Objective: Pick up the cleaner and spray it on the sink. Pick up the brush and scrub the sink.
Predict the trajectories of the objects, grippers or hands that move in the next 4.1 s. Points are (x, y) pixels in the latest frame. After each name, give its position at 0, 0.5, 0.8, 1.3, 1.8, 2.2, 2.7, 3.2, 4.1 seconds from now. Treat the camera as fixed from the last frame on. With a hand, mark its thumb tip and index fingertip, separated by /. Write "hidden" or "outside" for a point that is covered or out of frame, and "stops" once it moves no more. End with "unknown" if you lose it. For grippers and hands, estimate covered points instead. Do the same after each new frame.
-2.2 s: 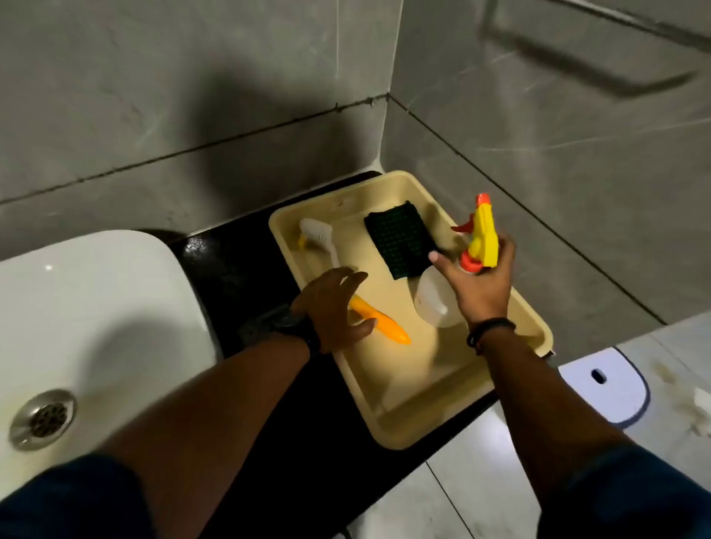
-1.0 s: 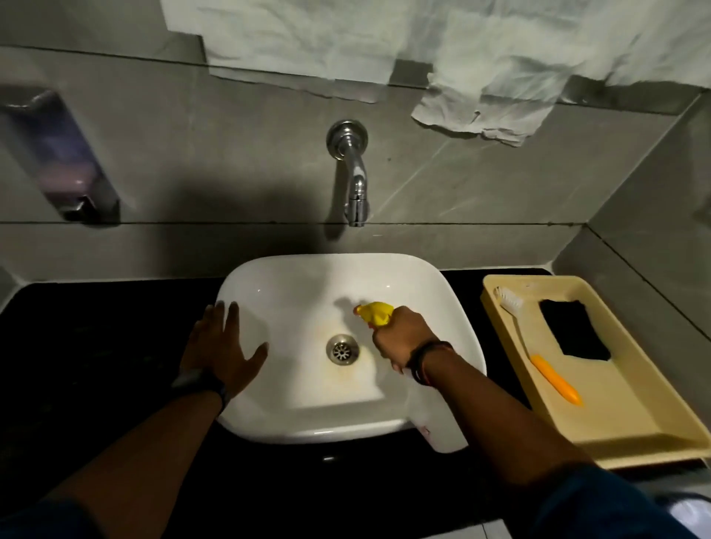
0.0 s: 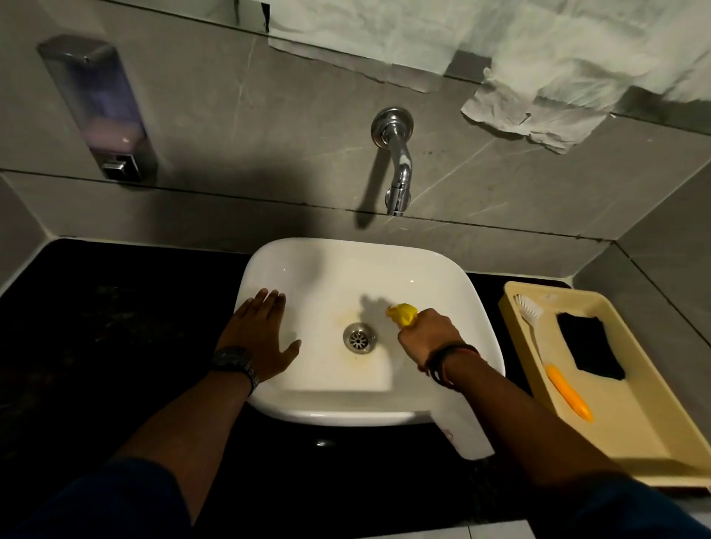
spray bottle with yellow and red trigger: (442, 389) (498, 368) (621, 356) (627, 387) (633, 390) stops
white scrub brush with orange handle: (547, 360) (547, 360) (547, 360) (547, 360) (550, 357) (567, 352) (433, 315) (419, 318) (438, 329)
left hand: (298, 336)/(279, 289) (337, 327)/(318, 291) (531, 322)/(516, 296) (572, 378)/(566, 334) (559, 374)/(551, 339) (558, 349)/(547, 322) (301, 309)/(271, 276) (294, 332)/(265, 288) (286, 323)/(271, 288)
right hand: (404, 329)/(407, 333) (486, 303)/(477, 297) (657, 317)/(655, 303) (669, 352)/(683, 345) (578, 379)/(589, 374) (567, 364)/(572, 369) (435, 317)/(441, 330) (417, 316)/(430, 332) (437, 331)/(452, 346)

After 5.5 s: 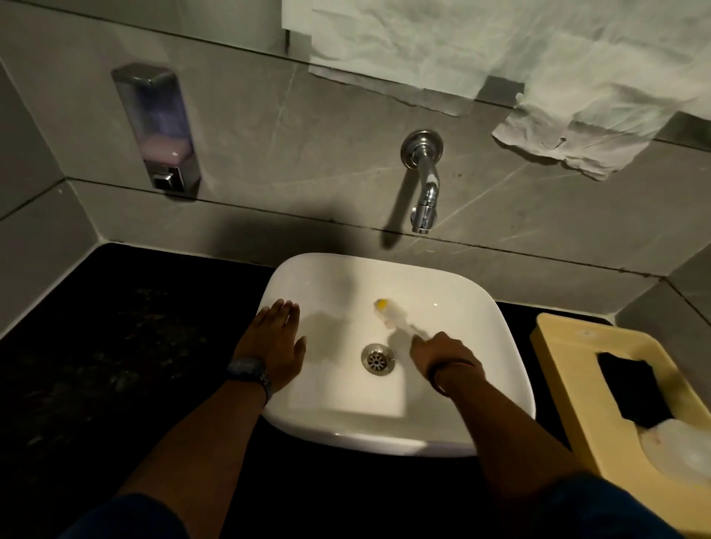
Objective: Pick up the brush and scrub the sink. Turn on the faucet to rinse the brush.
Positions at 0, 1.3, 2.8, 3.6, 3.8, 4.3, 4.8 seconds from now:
white scrub brush with orange handle: (417, 336) (451, 328) (493, 282) (480, 287) (495, 293) (504, 298) (527, 297)
left hand: (304, 334)/(294, 299) (355, 248)/(352, 251) (436, 212)/(426, 207) (435, 213)/(426, 206) (435, 214)/(426, 208) (441, 216)/(422, 174) (436, 212)/(437, 161)
right hand: (417, 338)/(435, 345) (451, 327)/(473, 359) (495, 274)/(524, 316) (484, 277)/(504, 315) (499, 281)/(528, 323) (494, 294)/(531, 320) (519, 291)/(574, 322)

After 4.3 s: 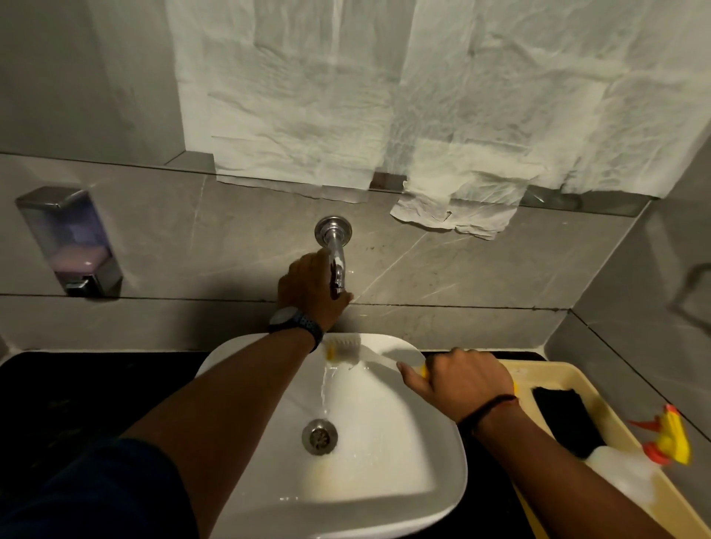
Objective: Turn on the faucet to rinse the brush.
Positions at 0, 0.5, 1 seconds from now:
white scrub brush with orange handle: (409, 368) (428, 365) (429, 382)
left hand: (351, 294)/(329, 258) (346, 291)/(339, 247) (343, 291)/(340, 249)
right hand: (397, 367)/(437, 384) (419, 361)/(470, 382) (423, 379)/(474, 391)

